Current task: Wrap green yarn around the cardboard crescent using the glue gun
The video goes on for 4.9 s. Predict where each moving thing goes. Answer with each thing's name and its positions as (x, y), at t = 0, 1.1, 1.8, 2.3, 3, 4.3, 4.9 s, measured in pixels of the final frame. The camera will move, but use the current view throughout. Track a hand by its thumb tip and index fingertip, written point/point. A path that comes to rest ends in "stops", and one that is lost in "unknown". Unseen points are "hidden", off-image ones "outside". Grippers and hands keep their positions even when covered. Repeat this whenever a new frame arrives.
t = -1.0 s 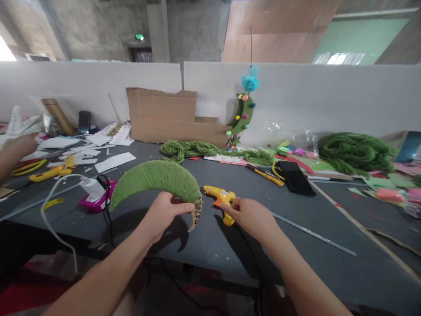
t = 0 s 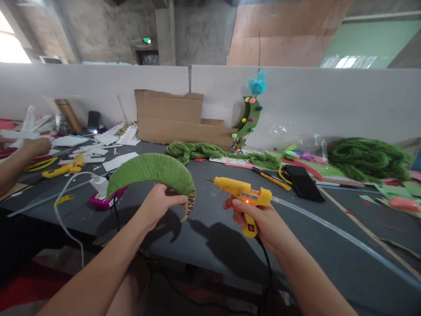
yarn-wrapped cardboard crescent: (157, 168) (158, 169) (163, 171) (167, 172) (179, 176) (186, 176) (185, 176)
yellow hot glue gun: (245, 195) (230, 207) (242, 192) (229, 196) stops
left hand: (190, 198)/(191, 186) (192, 198)/(192, 189) (194, 204)/(195, 193) (198, 209)/(200, 197) (210, 218)/(213, 201) (212, 222)/(214, 203) (210, 218)/(210, 201)
right hand: (232, 200)/(228, 204) (218, 212)/(222, 222) (232, 205)/(228, 205) (228, 199)/(236, 209) (220, 208)/(217, 213) (219, 211)/(220, 214) (215, 212)/(218, 216)

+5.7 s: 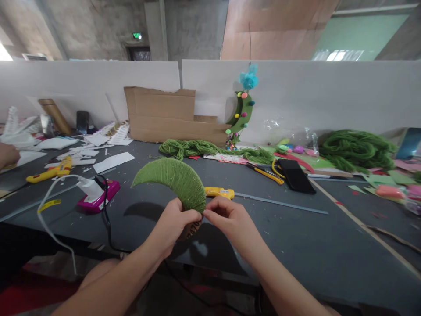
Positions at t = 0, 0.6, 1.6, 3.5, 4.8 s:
yarn-wrapped cardboard crescent: (178, 173) (181, 180) (171, 184) (169, 183) (170, 180)
left hand: (202, 215)/(202, 210) (204, 211)/(207, 207) (175, 198)/(175, 194) (164, 187)/(165, 191) unknown
right hand: (206, 212)/(207, 215) (209, 210)/(211, 215) (209, 206)/(209, 204) (185, 192)/(183, 196) (177, 148)/(179, 147)

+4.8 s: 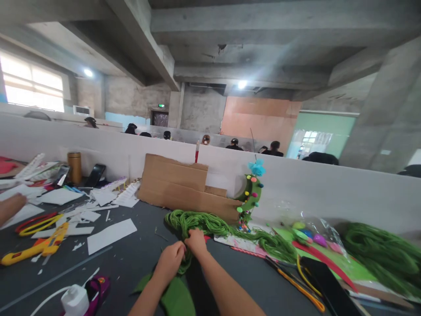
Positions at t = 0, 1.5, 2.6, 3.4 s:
green yarn bundle: (185, 237) (219, 268) (203, 237) (221, 225)
right hand: (184, 229)/(186, 225) (241, 251)/(239, 255) (237, 245)/(238, 240) (247, 247)/(246, 241)

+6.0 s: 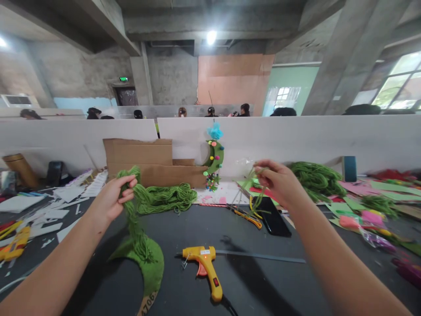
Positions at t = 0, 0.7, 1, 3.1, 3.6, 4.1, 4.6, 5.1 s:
green yarn bundle: (134, 204) (170, 210) (165, 208) (158, 224) (150, 217) (140, 210) (151, 217) (159, 200)
loose green yarn strand: (255, 198) (230, 222) (230, 222) (230, 222) (248, 220) (240, 225) (235, 222) (243, 222)
left hand: (136, 178)/(130, 182) (178, 200)/(182, 193) (162, 188)/(172, 188) (175, 225)/(177, 223) unknown
right hand: (254, 173)/(252, 171) (177, 209)/(176, 210) unknown

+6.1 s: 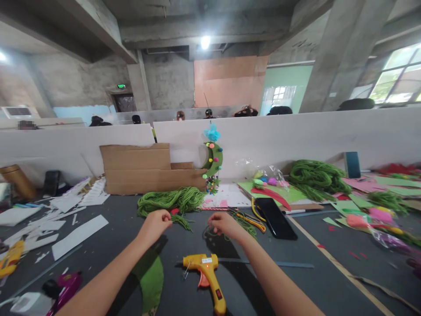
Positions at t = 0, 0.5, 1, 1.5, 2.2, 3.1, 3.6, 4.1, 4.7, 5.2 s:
yarn-wrapped cardboard crescent: (151, 268) (151, 268) (151, 268) (151, 268) (141, 271) (142, 264) (143, 247) (139, 238) (139, 231) (138, 231)
yellow hot glue gun: (205, 264) (205, 264) (205, 264) (205, 264) (205, 264) (205, 264) (205, 264) (205, 264) (204, 254) (226, 248)
loose green yarn strand: (242, 226) (248, 249) (232, 298) outside (237, 282) (213, 257) stops
left hand: (171, 222)/(171, 222) (167, 283)/(165, 272) outside/(163, 307) outside/(167, 315) (155, 298)/(146, 285) (151, 293)/(144, 302) (146, 289)/(146, 292) (155, 282)/(163, 271) (159, 282)/(161, 261) (162, 291)/(163, 261)
right hand: (207, 221)/(206, 218) (214, 242)/(211, 238) outside outside (179, 300)/(185, 311) (158, 274)/(158, 267) (156, 252)/(159, 239) (210, 275)/(216, 278) (210, 276)/(211, 264) (217, 265)/(214, 261)

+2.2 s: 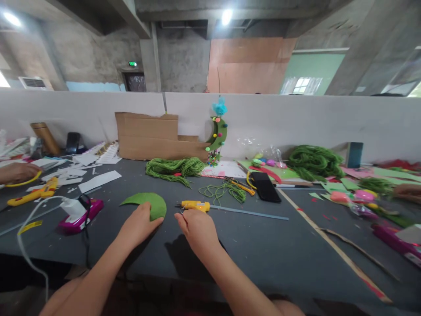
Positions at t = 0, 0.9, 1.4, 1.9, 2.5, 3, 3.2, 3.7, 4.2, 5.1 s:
yarn-wrapped cardboard crescent: (151, 201) (152, 198) (155, 186) (154, 170) (154, 165) (153, 165) (159, 164) (162, 162) (161, 161) (156, 163)
yellow hot glue gun: (199, 206) (199, 206) (199, 206) (199, 206) (201, 197) (220, 179) (228, 181) (216, 202) (223, 199) (211, 205)
loose green yarn strand: (224, 192) (208, 185) stops
left hand: (161, 217)/(154, 211) (158, 214)/(153, 218) (156, 207)/(155, 211) (164, 193)/(169, 192) (167, 195)/(169, 187) (169, 199)/(170, 188) (170, 195)/(172, 190) (176, 201)/(173, 187) (172, 197)/(173, 186) (172, 195)/(168, 187)
right hand: (179, 213)/(183, 223) (164, 204)/(164, 201) (164, 190)/(165, 184) (204, 208)/(209, 211) (204, 209)/(205, 203) (211, 187)/(208, 190) (212, 190)/(213, 192) (196, 210)/(196, 212) (207, 199)/(206, 207) (198, 208)/(197, 213)

